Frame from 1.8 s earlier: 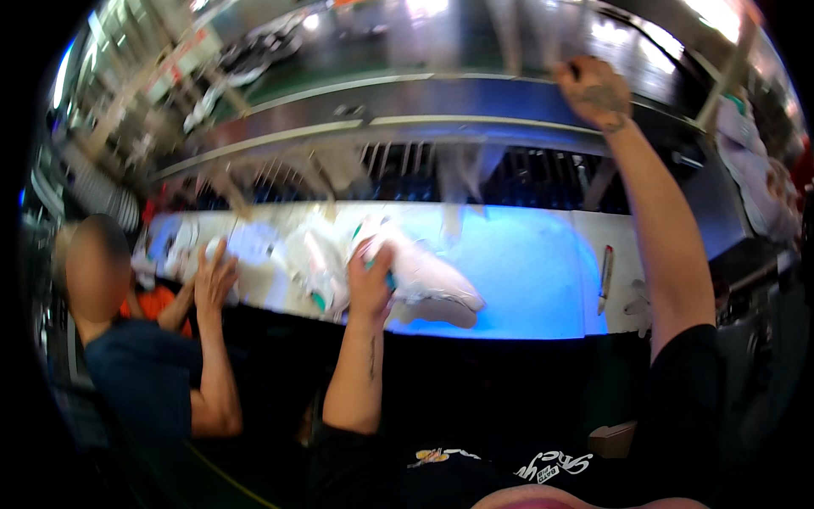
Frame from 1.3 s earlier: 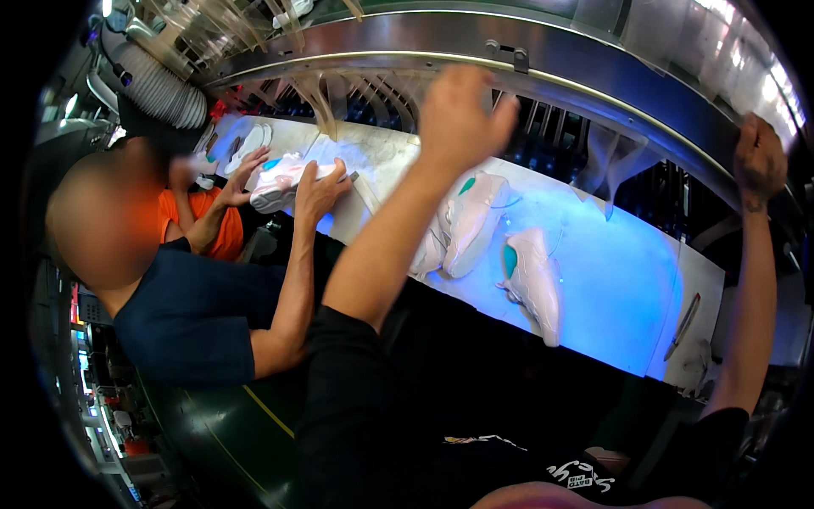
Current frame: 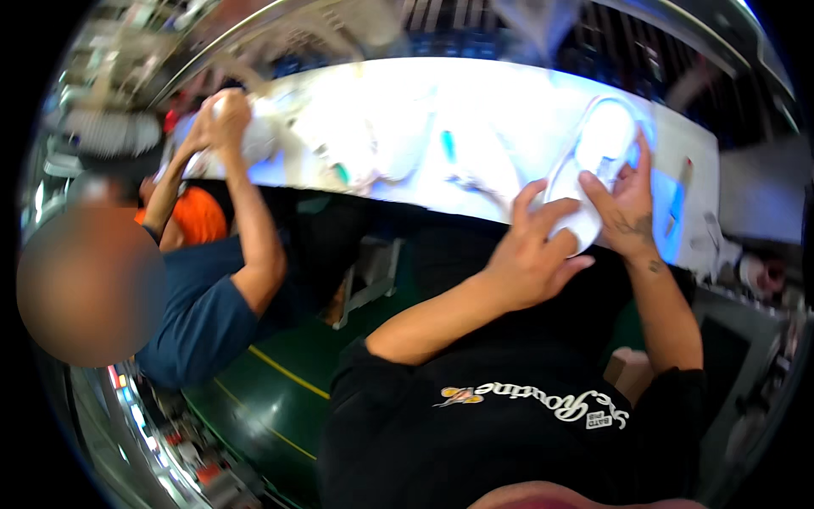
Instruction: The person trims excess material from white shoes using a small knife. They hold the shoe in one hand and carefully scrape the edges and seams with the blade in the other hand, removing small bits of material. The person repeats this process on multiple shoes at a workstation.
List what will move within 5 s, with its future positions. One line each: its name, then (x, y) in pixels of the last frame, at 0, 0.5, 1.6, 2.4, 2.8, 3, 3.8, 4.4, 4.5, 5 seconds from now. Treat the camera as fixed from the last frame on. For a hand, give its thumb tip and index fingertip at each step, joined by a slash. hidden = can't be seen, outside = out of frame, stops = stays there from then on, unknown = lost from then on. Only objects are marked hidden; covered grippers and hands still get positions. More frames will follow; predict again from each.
white shoe upper on teal last: (481, 163) (515, 216) (502, 217) (499, 223) (500, 221) (504, 222) (499, 229) (503, 219) stops
white shoe sole: (591, 165) (570, 224) (543, 228) (545, 233) (545, 234) (544, 233) (544, 232) (544, 220) (544, 219) (547, 214)
left hand: (578, 256)/(557, 244) (496, 232)/(508, 168) (519, 174)/(520, 163) (526, 178)/(528, 170) (525, 182)/(529, 173) (527, 180)/(533, 173) (528, 185)/(532, 177) (526, 166)/(529, 160) (527, 166)/(530, 160) (534, 165)/(536, 156)
right hand: (593, 168)/(630, 122) (579, 214)/(598, 176) (541, 184)/(545, 179) (549, 187)/(550, 181) (549, 187)/(551, 183) (546, 185)/(548, 182) (547, 202)/(547, 180) (558, 186)/(561, 178) (558, 184)/(561, 175) (551, 177)/(552, 173)

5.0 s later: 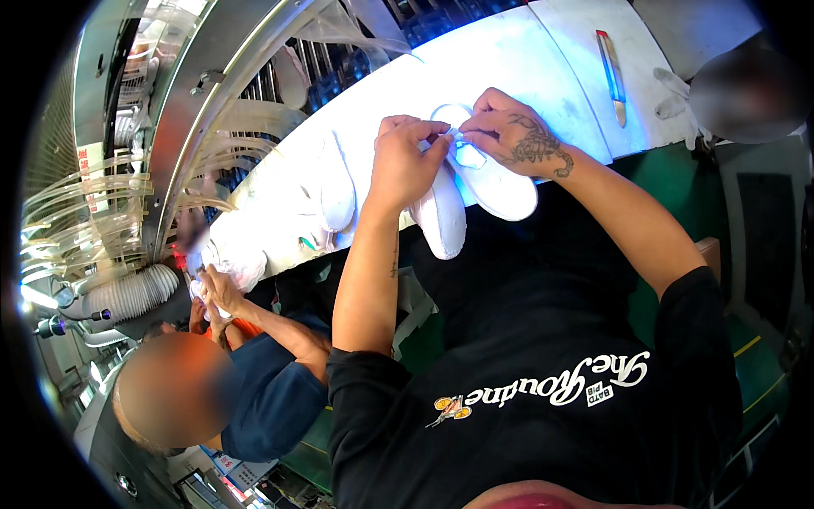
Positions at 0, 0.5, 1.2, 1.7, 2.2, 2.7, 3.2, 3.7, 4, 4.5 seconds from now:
white shoe upper on teal last: (439, 206) (440, 208) (442, 214) (440, 203) (427, 218) (471, 232) (484, 246) (483, 246) (481, 241) (483, 225)
white shoe sole: (488, 173) (490, 180) (492, 185) (486, 168) (471, 237) (492, 276) (502, 288) (500, 283) (499, 278) (488, 267)
left hand: (445, 140)/(444, 130) (449, 147)/(445, 140) (448, 151)/(448, 143) (428, 155)/(419, 140) (427, 254)/(399, 229) (466, 267)/(459, 225) (497, 292)/(476, 285) (493, 284)/(469, 279) (487, 277)/(460, 274) (505, 272)/(467, 251)
right hand: (468, 139)/(470, 134) (471, 141)/(474, 137) (468, 148)/(472, 141) (481, 154)/(477, 127) (485, 279)/(470, 251) (506, 270)/(507, 253) (510, 283)/(516, 263) (500, 280)/(511, 266) (497, 276)/(511, 256) (514, 251)/(491, 214)

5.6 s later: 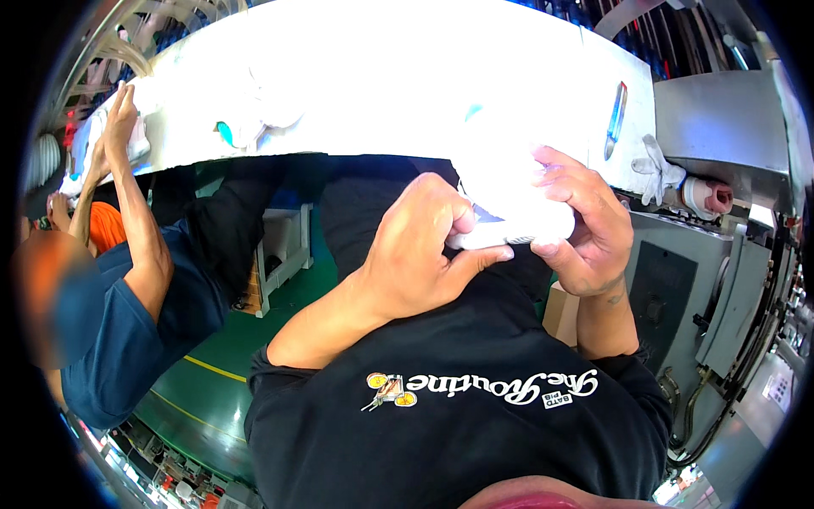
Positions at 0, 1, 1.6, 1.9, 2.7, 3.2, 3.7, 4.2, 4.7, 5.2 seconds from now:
white shoe upper on teal last: (499, 168) (519, 155) (517, 160) (533, 166) (466, 158) (499, 163) (524, 165) (494, 149) (491, 118) (494, 112)
white shoe sole: (511, 232) (540, 211) (541, 213) (551, 209) (452, 196) (491, 213) (501, 234) (469, 203) (469, 181) (480, 172)
left hand: (499, 253)/(467, 223) (513, 227)/(489, 200) (495, 208)/(482, 186) (506, 205)/(498, 185) (462, 215)/(459, 139) (510, 234)/(484, 148) (520, 276)/(519, 187) (467, 215)/(477, 152) (500, 199)/(469, 122) (492, 212)/(505, 126)
right hand: (531, 240)/(543, 191) (551, 217)/(558, 184) (545, 227)/(554, 191) (555, 230)/(574, 160) (480, 229)/(506, 168) (467, 231)/(511, 194) (504, 249)/(536, 236) (458, 219)/(507, 173) (454, 195)/(487, 170) (474, 186)/(505, 161)

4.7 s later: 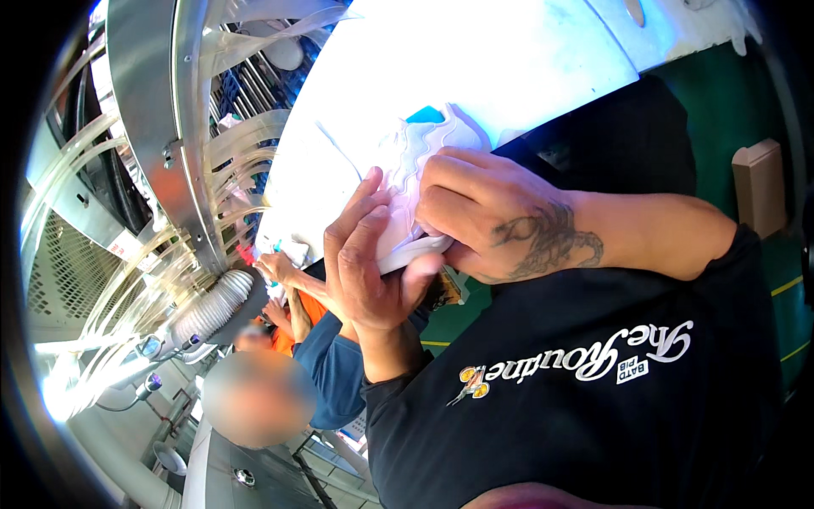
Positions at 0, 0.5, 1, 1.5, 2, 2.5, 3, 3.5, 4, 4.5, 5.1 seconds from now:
white shoe upper on teal last: (413, 165) (414, 154) (404, 162) (397, 154) (396, 169) (394, 153) (371, 152) (386, 184) (421, 198) (397, 198) (384, 201)
white shoe sole: (417, 251) (418, 241) (422, 196) (412, 185) (410, 214) (406, 199) (373, 184) (416, 205) (437, 257) (413, 251) (405, 226)
left hand: (446, 255)/(383, 210) (469, 250)/(396, 201) (369, 224)/(339, 206) (340, 199)/(328, 181) (393, 218)/(357, 190) (415, 200)/(360, 169) (386, 175)/(341, 160) (416, 227)/(360, 208) (462, 255)/(400, 229) (430, 239)/(379, 228) (399, 234)/(365, 215)
right hand: (439, 245)/(437, 221) (453, 225)/(451, 197) (489, 72)/(505, 57) (484, 140)/(490, 116) (432, 218)/(416, 190) (428, 203)/(425, 176) (399, 174)/(400, 119) (430, 206)/(429, 161) (450, 251)/(438, 239) (430, 231)/(426, 222) (410, 226)/(399, 199)

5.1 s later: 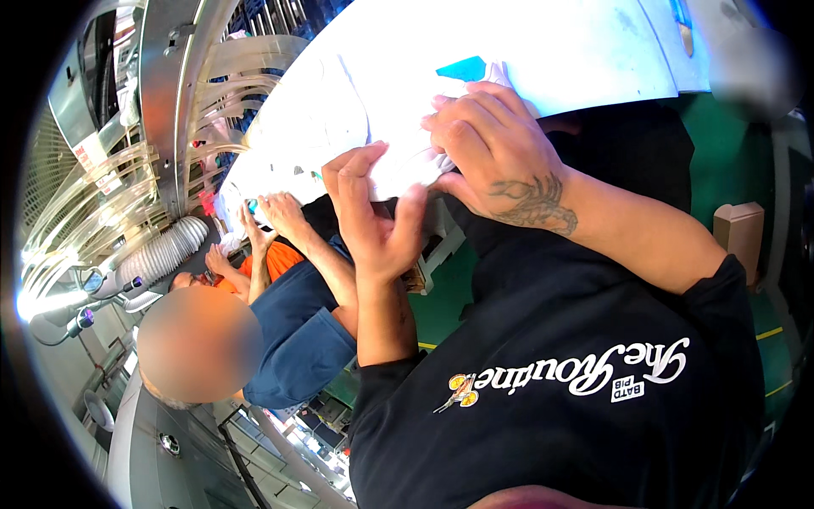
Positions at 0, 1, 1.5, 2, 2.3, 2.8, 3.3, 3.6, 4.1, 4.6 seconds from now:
white shoe upper on teal last: (410, 137) (573, 123) (555, 171) (425, 92) (456, 56) (451, 44) (442, 44) (437, 63) (456, 59) (434, 35)
white shoe sole: (426, 172) (578, 204) (559, 237) (490, 232) (508, 145) (487, 134) (491, 136) (494, 142) (481, 144) (452, 101)
left hand: (413, 182)/(382, 149) (481, 124)/(497, 119) (553, 268)/(548, 262) (476, 238)/(462, 239) (501, 162)/(487, 172) (478, 164)/(467, 172) (478, 163)/(461, 177) (473, 178)/(465, 156) (451, 176)/(435, 150) (463, 133)/(412, 94)
right hand: (429, 174)/(432, 135) (567, 98)/(540, 80) (535, 73)/(550, 91) (420, 120)/(376, 46) (403, 3)/(407, 6) outside/(408, 6) (385, 10)/(394, 9) (384, 36)/(395, 18) (411, 24)/(414, 14) (392, 0)/(398, 4)

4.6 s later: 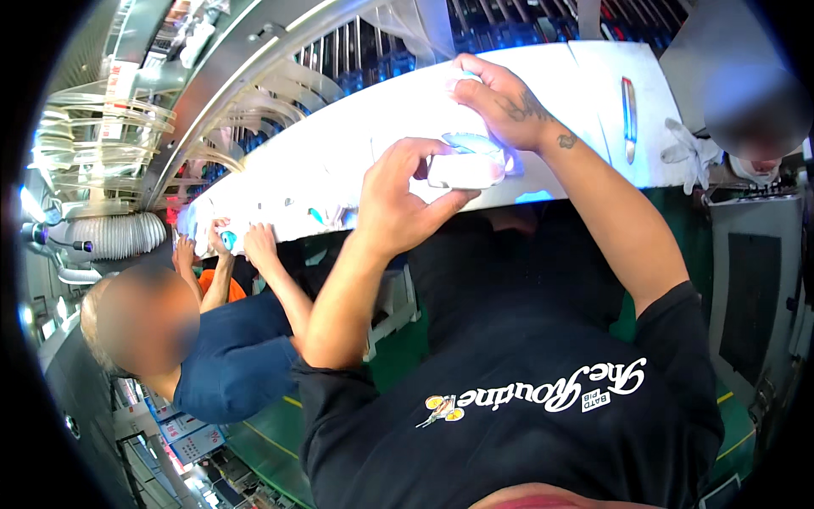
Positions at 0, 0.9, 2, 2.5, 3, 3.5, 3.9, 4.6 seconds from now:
white shoe upper on teal last: (468, 125) (469, 115) (478, 144) (465, 157) (462, 153) (474, 159) (468, 162) (453, 168)
white shoe sole: (466, 172) (479, 162) (474, 211) (477, 224) (475, 217) (481, 226) (479, 224) (465, 225)
left hand: (467, 196)/(444, 160) (479, 163)/(450, 125) (459, 233)/(448, 228) (460, 238)/(460, 233) (460, 236)/(457, 212) (470, 238)/(463, 235) (466, 240)/(462, 222) (447, 246)/(441, 225)
right hand: (451, 92)/(448, 95) (467, 67)/(456, 82) (477, 107)/(460, 100) (455, 129)/(447, 118) (459, 128)/(450, 120) (471, 140)/(455, 117) (465, 139)/(453, 123) (443, 148)/(444, 129)

